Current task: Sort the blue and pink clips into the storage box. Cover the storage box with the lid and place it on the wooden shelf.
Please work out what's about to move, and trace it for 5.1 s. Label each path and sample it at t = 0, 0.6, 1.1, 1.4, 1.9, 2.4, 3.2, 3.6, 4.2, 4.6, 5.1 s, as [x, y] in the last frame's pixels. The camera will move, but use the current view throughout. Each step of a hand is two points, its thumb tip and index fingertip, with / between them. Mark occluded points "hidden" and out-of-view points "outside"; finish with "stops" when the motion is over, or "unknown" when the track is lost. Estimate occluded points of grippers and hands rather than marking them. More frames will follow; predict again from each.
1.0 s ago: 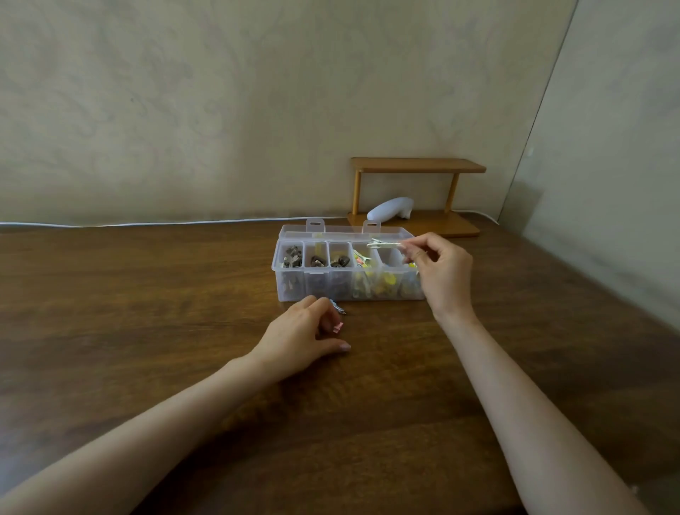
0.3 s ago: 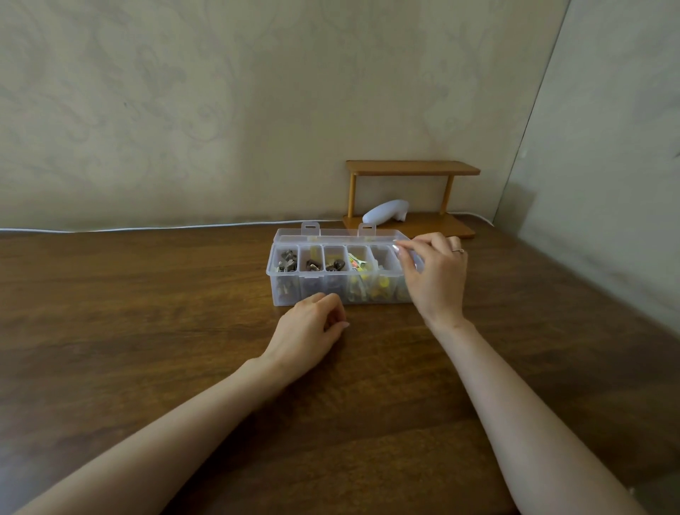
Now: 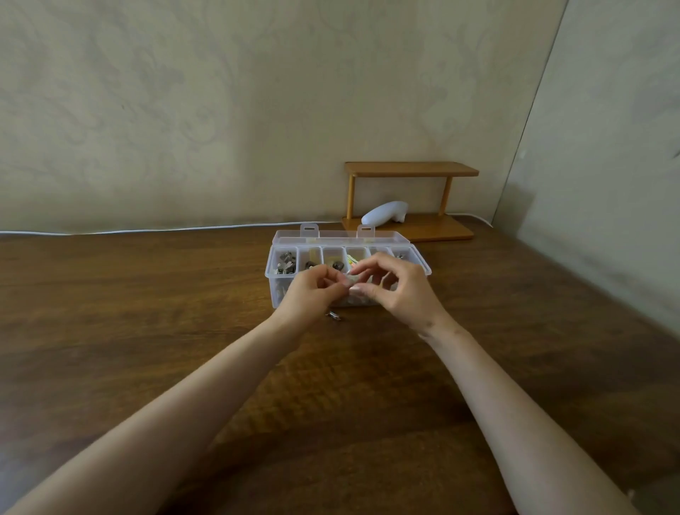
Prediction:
small pink clip: [354, 279] [375, 265] hidden hidden hidden hidden hidden hidden hidden hidden hidden
small blue clip: [334, 315] [334, 315] [342, 304] [348, 298] [355, 282] hidden hidden hidden hidden hidden hidden
left hand: [351, 281]/[351, 286] [340, 308]/[337, 295] [350, 306]/[345, 297] [349, 290]/[348, 290] [341, 275]/[350, 274] [314, 256]/[322, 252] [275, 238]/[287, 247] [270, 250]/[271, 234] [284, 234]/[286, 236] [316, 286]/[316, 240] [312, 288]/[310, 253]
right hand: [352, 286]/[351, 273] [380, 267]/[367, 257] [398, 259]/[390, 241] [384, 262]/[375, 250] [359, 287]/[359, 282] [398, 262]/[399, 257] [413, 235]/[406, 241] [419, 238]/[413, 230] [420, 237]/[416, 222] [393, 280]/[385, 247] [388, 283]/[389, 252]

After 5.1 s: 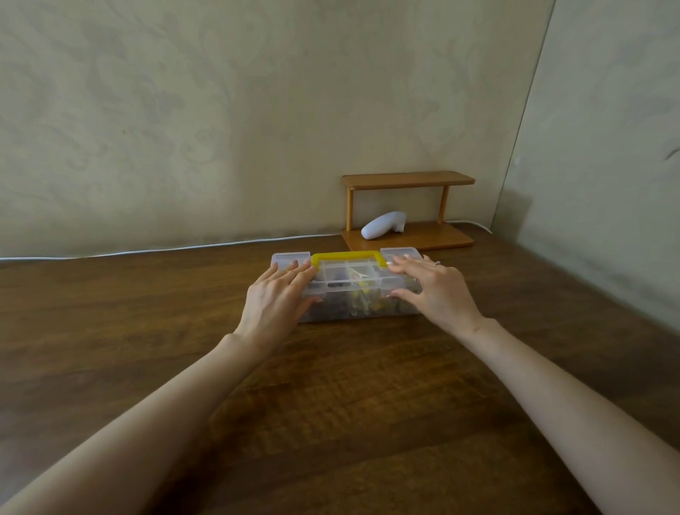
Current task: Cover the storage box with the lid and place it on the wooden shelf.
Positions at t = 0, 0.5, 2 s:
clear plastic storage box with yellow handle: [348, 287] [349, 286] [403, 161]
left hand: [315, 303]/[312, 269] [315, 304]/[312, 263] [367, 167]/[352, 164]
right hand: [390, 295]/[390, 264] [392, 299]/[390, 265] [444, 165]/[455, 156]

